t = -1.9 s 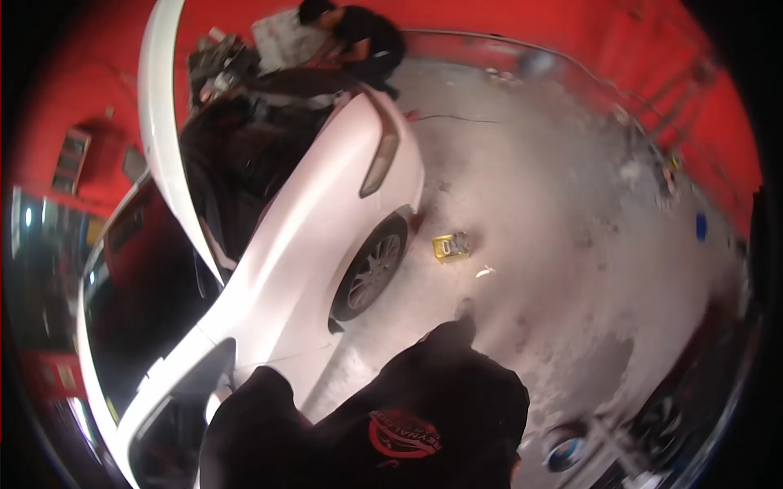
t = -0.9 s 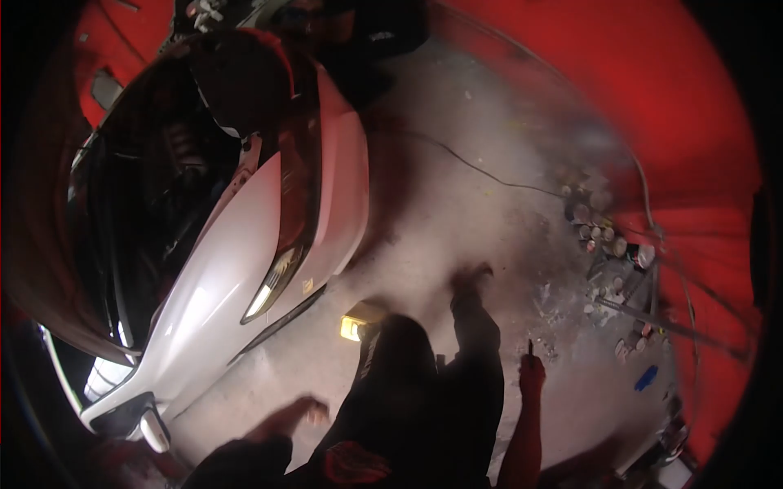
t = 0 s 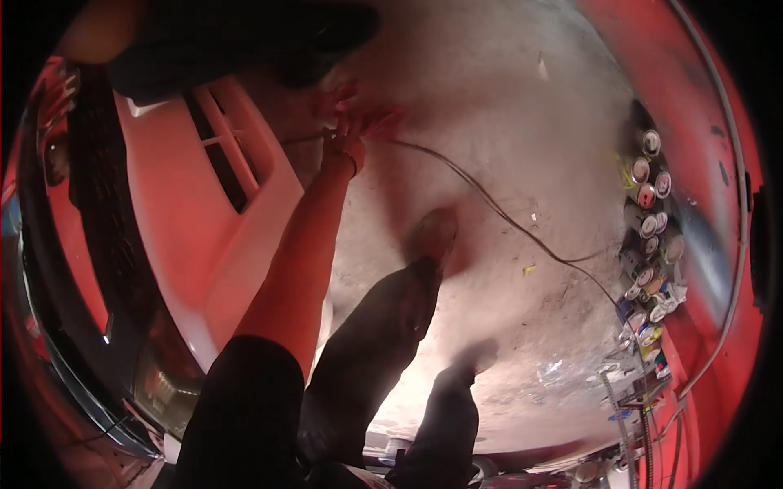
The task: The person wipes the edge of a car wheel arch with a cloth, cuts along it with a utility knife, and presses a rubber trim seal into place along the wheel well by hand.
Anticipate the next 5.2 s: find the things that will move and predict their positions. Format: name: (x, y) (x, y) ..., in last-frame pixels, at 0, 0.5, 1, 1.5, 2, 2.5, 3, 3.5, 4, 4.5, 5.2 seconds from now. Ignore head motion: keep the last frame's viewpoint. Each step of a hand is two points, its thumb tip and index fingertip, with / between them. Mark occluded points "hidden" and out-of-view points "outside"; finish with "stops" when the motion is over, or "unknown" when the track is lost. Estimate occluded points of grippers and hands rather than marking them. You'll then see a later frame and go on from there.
blue utility knife: (521, 471) (547, 447) (449, 457) (349, 431) (301, 402) (288, 397) (262, 420) (262, 422) (257, 423) (268, 429) (297, 432)
pink cloth: (365, 116) (417, 350) (402, 468) hidden hidden hidden (286, 405) (282, 394) (285, 391) (278, 400) (299, 407)
left hand: (353, 150)/(353, 135) (390, 362)/(397, 360) (398, 467)/(394, 466) (345, 462)/(343, 455) (316, 428)/(315, 420) (305, 404)/(303, 396) (287, 417)/(283, 410) (279, 403)/(278, 399) (279, 401)/(281, 399) (260, 410)/(267, 409) (288, 411)/(292, 404)
right hand: (491, 453)/(484, 462) (537, 451)/(535, 458) (448, 465)/(449, 457) (347, 435)/(349, 428) (299, 406)/(297, 397) (287, 399)/(283, 391) (262, 425)/(256, 413) (263, 424)/(257, 418) (257, 425)/(255, 421) (266, 427)/(266, 424) (292, 430)/(293, 427)

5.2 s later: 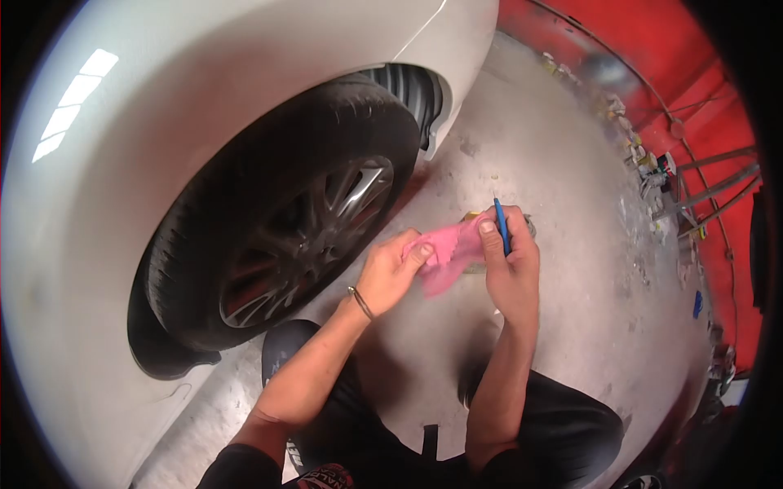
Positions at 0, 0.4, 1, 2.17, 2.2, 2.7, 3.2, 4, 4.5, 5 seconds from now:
blue utility knife: (503, 230) (577, 206) (517, 203) (474, 186) (462, 188) (404, 332) (362, 386) (304, 452) stops
pink cloth: (447, 253) (496, 256) (201, 333) hidden hidden hidden (417, 415) (464, 412) (438, 343) (430, 434)
left hand: (431, 247)/(428, 253) (467, 322)/(476, 302) (276, 450)/(254, 423) (411, 318)/(407, 267) (404, 295)/(400, 252) (393, 285)/(420, 285) (332, 328)/(348, 321) (449, 419)/(436, 369) (425, 380)/(419, 351) (408, 418)/(424, 408)
right hand: (488, 219)/(484, 221) (561, 194)/(555, 191) (491, 199)/(489, 192) (477, 190)/(456, 186) (469, 195)/(452, 192) outside (453, 394)/(429, 360) (534, 419)/(511, 399) (451, 372)/(428, 349) (423, 443)/(411, 431)

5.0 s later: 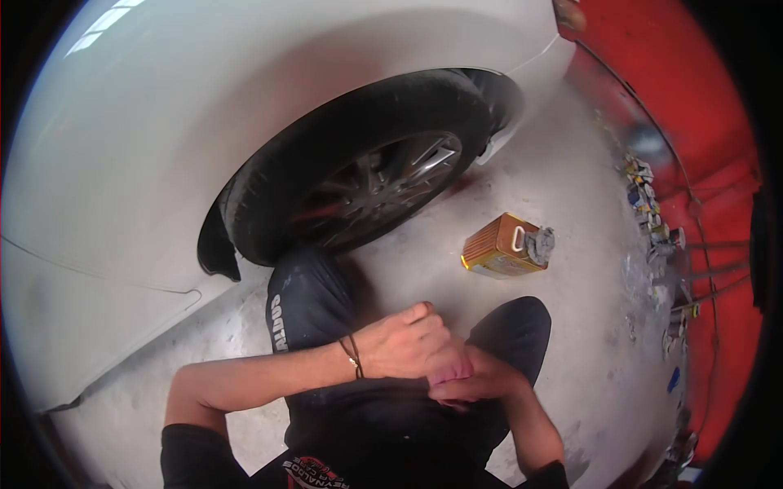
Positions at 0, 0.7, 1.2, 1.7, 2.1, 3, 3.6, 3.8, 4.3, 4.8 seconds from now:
pink cloth: (451, 373) (448, 306) (438, 305) (471, 287) (455, 280) (428, 291) (451, 269) (458, 291) (464, 328) (492, 315)
left hand: (437, 351)/(457, 341) (441, 294)/(437, 287) (435, 292)/(443, 282) (457, 295)/(481, 271) (442, 274)/(443, 269) (422, 309)/(413, 260) (448, 267)/(450, 251) (462, 291)/(449, 268) (446, 316)/(458, 308) (512, 362)/(512, 338)
right hand: (443, 381)/(429, 373) (436, 317)/(427, 305) (421, 328)/(429, 325) (451, 290)/(464, 309) (437, 294)/(450, 291) (431, 294)/(436, 278) (448, 286)/(453, 277) (437, 294)/(438, 293) (477, 306)/(459, 295) (522, 316)/(516, 297)

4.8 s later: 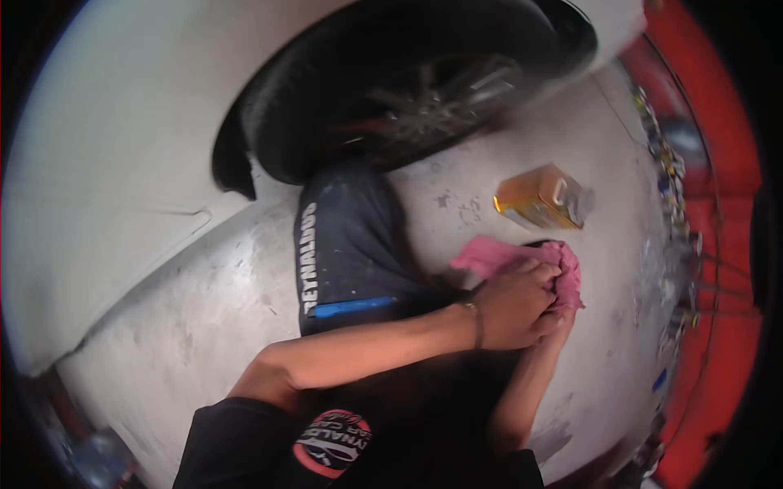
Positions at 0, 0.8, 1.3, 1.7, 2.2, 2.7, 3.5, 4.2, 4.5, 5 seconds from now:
blue utility knife: (355, 307) (355, 307) (355, 307) (355, 307) (355, 307) (355, 307) (365, 279) (551, 128) (596, 92) (570, 56)
pink cloth: (538, 264) (504, 384) hidden hidden hidden hidden hidden hidden hidden hidden
left hand: (559, 318)/(559, 292) (482, 373)/(495, 366) (507, 395)/(526, 397) (521, 358)/(488, 348) (506, 351)/(501, 345) (375, 320)/(379, 287) (349, 284)/(350, 272) (522, 149)/(528, 167) (574, 47)/(560, 41) (531, 63)/(521, 28)
right hand: (564, 272)/(559, 251) (497, 387)/(498, 374) (476, 388)/(478, 371) (500, 381)/(504, 354) (497, 371)/(504, 354) (551, 347)/(560, 330) (537, 355)/(561, 351) (538, 138)/(510, 124) (599, 80)/(591, 60) (556, 48)/(588, 21)

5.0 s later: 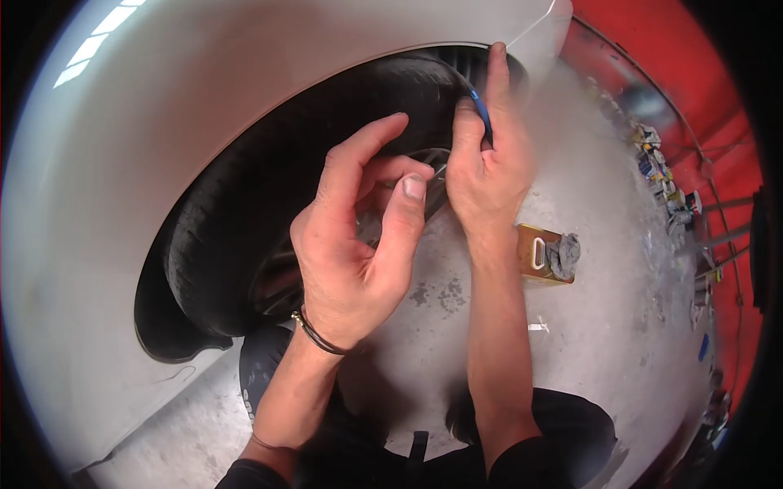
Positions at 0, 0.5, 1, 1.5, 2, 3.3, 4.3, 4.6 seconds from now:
blue utility knife: (482, 116) (487, 99) (486, 109) (495, 108) (500, 88) (496, 73) (506, 73) (506, 88)
left hand: (412, 178)/(388, 122) (420, 182)/(380, 93) (377, 180)/(326, 88) (405, 161)/(440, 42) (385, 149)/(434, 43) (372, 148)/(422, 45) stops
right hand: (463, 110)/(491, 47) (476, 93)/(495, 43) (475, 106)/(494, 46) (485, 95)/(502, 55) (488, 93)/(491, 88) (481, 79)/(498, 65) (491, 77)/(500, 67) (487, 89)/(495, 83)

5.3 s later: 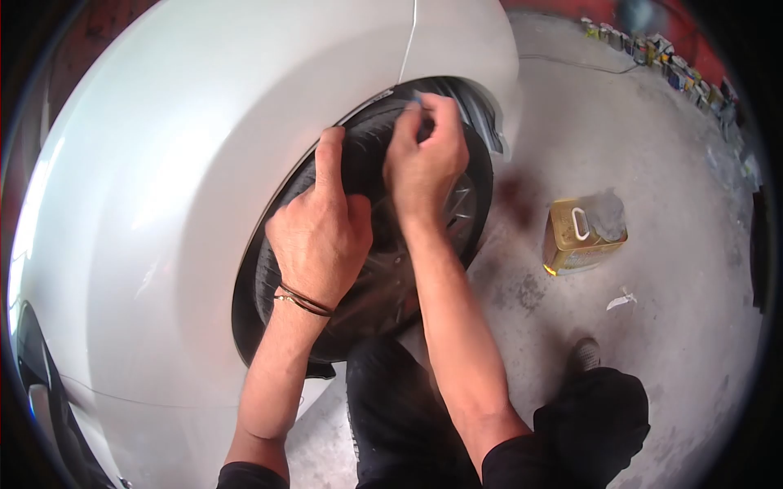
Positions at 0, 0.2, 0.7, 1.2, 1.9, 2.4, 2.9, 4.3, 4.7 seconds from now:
blue utility knife: (417, 100) (404, 108) (399, 105) (403, 103) (377, 115) (370, 117) (391, 112) stops
right hand: (410, 105)/(414, 97) (401, 115)/(407, 105) (400, 113)/(405, 98) (398, 110)/(403, 97) (376, 124)/(378, 112) (376, 126)/(377, 112) (393, 119)/(393, 109) (393, 116)/(395, 109) (397, 120)/(401, 108)

